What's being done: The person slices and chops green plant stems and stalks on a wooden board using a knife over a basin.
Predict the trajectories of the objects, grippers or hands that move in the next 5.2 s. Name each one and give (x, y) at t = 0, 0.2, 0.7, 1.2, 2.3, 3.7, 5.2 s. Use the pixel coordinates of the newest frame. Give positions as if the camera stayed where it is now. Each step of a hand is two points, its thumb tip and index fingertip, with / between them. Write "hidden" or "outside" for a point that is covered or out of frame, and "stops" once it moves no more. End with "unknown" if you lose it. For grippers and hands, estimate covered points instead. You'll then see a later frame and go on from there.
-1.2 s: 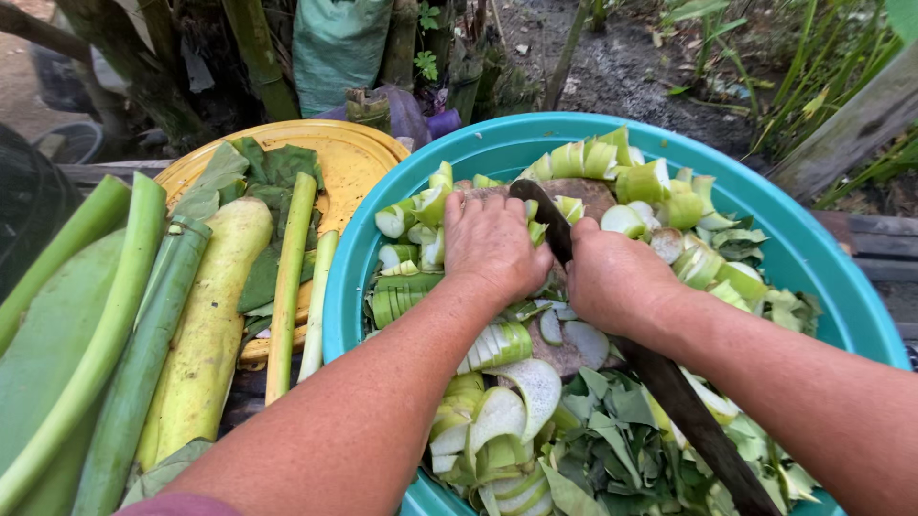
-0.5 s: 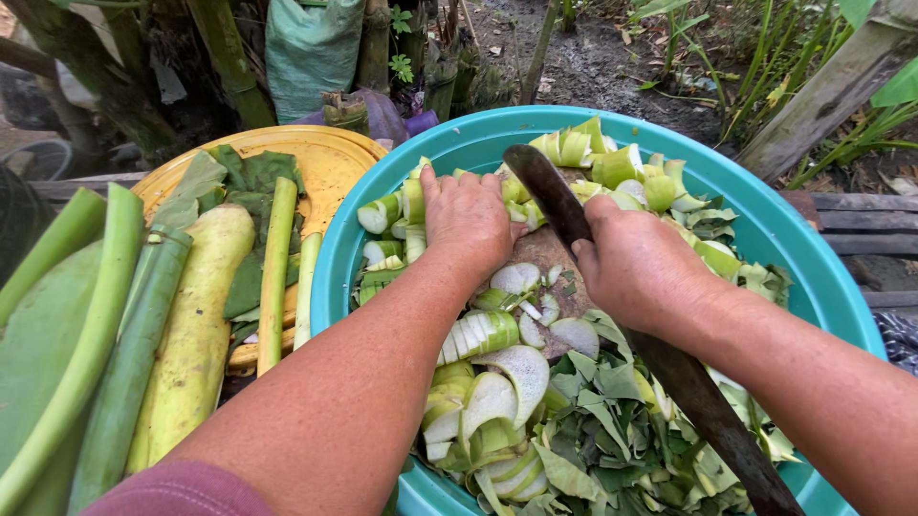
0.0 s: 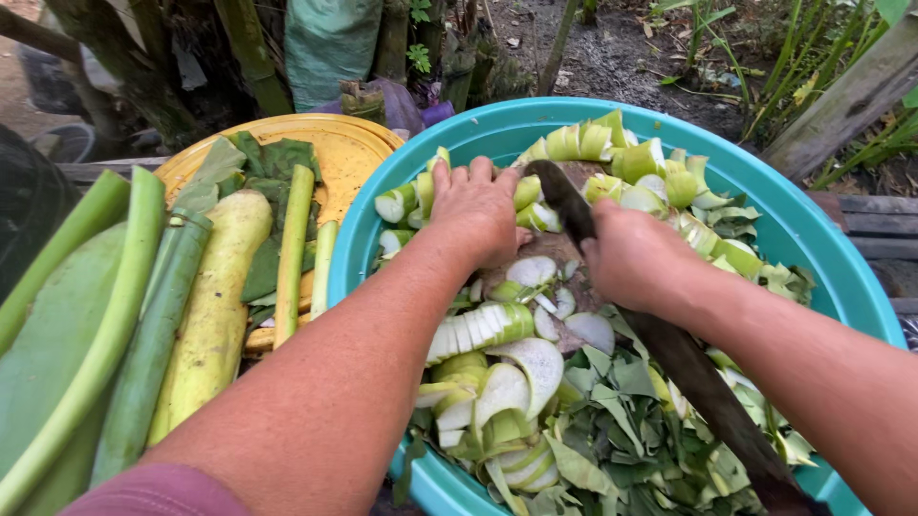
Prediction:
long dark machete knife: (666, 341) (687, 349) (652, 345) (646, 340) (651, 339) (650, 334) (657, 356)
left hand: (533, 239)/(513, 163) (530, 237)/(501, 181) (526, 229)/(497, 185) (538, 240)/(503, 185) (534, 213)/(512, 177) (515, 224)/(493, 187) (525, 227)/(509, 198)
right hand: (592, 250)/(603, 236) (614, 255)/(635, 244) (586, 254)/(599, 242) (561, 242)/(571, 222) (572, 245)/(576, 217) (566, 241)/(576, 221) (572, 259)/(575, 236)

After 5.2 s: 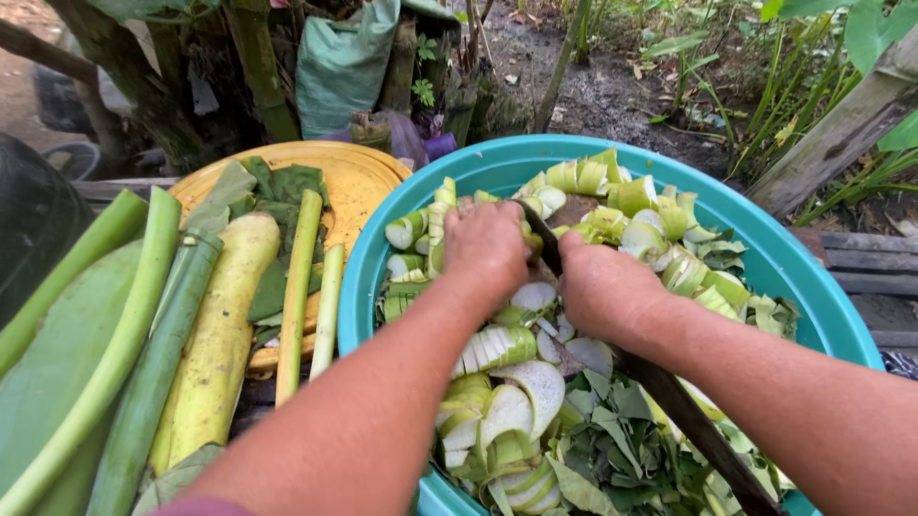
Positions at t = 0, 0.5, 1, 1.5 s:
long dark machete knife: (654, 376) (690, 377) (686, 388) (686, 389)
short green plant stalk bunch: (526, 236) (517, 246) (560, 240) (519, 277)
left hand: (530, 252)/(515, 225) (502, 270)/(519, 235) (563, 251)/(564, 223) (524, 253)/(523, 224)
right hand: (574, 282)/(576, 261) (619, 280)/(634, 262) (604, 286)/(614, 270) (603, 292)/(615, 275)

